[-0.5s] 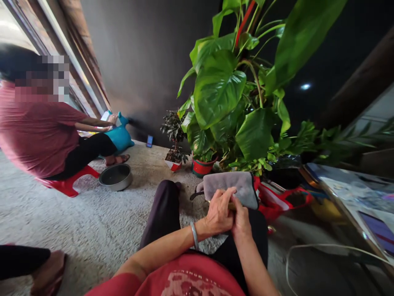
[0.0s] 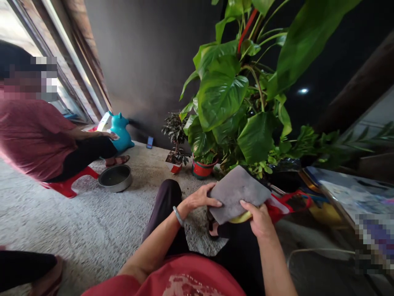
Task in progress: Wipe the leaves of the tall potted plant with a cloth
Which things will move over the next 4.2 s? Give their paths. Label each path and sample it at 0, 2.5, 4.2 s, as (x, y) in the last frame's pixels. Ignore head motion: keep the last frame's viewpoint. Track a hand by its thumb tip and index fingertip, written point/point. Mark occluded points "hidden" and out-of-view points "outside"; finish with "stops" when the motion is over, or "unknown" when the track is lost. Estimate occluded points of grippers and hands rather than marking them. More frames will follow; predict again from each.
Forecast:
grey and yellow cloth: (238, 195) (205, 169) (223, 184)
left hand: (221, 205)/(223, 187) (197, 156)/(201, 153) (193, 155)/(198, 152)
right hand: (238, 199)/(240, 194) (208, 160)/(211, 161) (228, 180)/(229, 181)

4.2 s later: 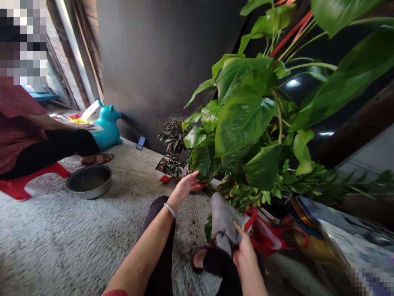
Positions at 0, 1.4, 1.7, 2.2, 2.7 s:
grey and yellow cloth: (224, 220) (224, 224) (218, 235) (221, 255) (219, 250)
left hand: (192, 175)/(198, 172) (181, 169)/(188, 168) (197, 189)/(197, 190) (222, 237)/(223, 232) (219, 233)/(220, 230)
right hand: (232, 217)/(232, 217) (234, 226)/(231, 228) (226, 242)/(225, 232) (223, 250)/(225, 247) (219, 249)/(219, 242)

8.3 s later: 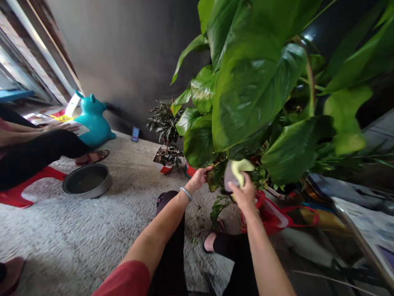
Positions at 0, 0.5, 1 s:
grey and yellow cloth: (236, 173) (247, 175) (221, 228)
left hand: (208, 166)/(214, 167) (208, 165)/(213, 169) (172, 151)/(181, 154)
right hand: (232, 184)/(240, 175) (245, 182)/(257, 174) (228, 226)/(229, 223)

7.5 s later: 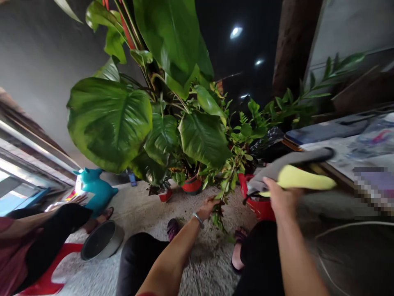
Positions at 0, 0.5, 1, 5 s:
grey and yellow cloth: (288, 173) (278, 189) (267, 205) hidden
left hand: (220, 200)/(220, 197) (206, 202)/(210, 198) (203, 201)/(209, 201) (189, 162)/(186, 163)

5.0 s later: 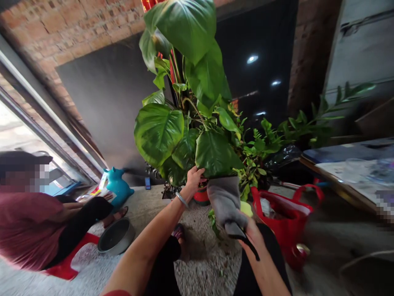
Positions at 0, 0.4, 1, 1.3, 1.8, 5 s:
grey and yellow cloth: hidden (232, 215) (202, 216) (182, 156) (182, 198) (168, 180)
left hand: (207, 167)/(204, 167) (207, 206)/(219, 212) (201, 232)/(198, 217) (183, 174)/(178, 159) (167, 196)/(174, 178) (161, 186)/(162, 179)

